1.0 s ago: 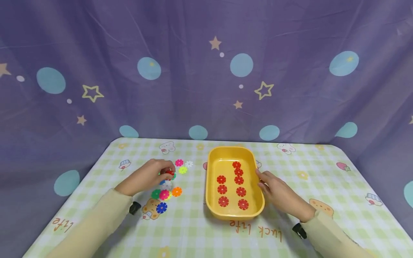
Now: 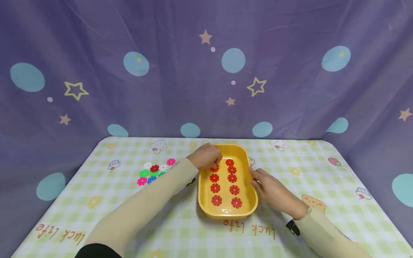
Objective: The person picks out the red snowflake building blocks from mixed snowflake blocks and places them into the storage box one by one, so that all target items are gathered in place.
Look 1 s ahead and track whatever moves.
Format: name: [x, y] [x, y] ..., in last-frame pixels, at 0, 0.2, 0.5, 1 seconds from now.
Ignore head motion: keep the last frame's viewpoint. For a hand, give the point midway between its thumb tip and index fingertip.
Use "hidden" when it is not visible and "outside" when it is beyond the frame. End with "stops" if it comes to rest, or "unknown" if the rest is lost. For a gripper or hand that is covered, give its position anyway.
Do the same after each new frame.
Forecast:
left hand: [211, 165] [211, 159] [178, 157] [151, 171]

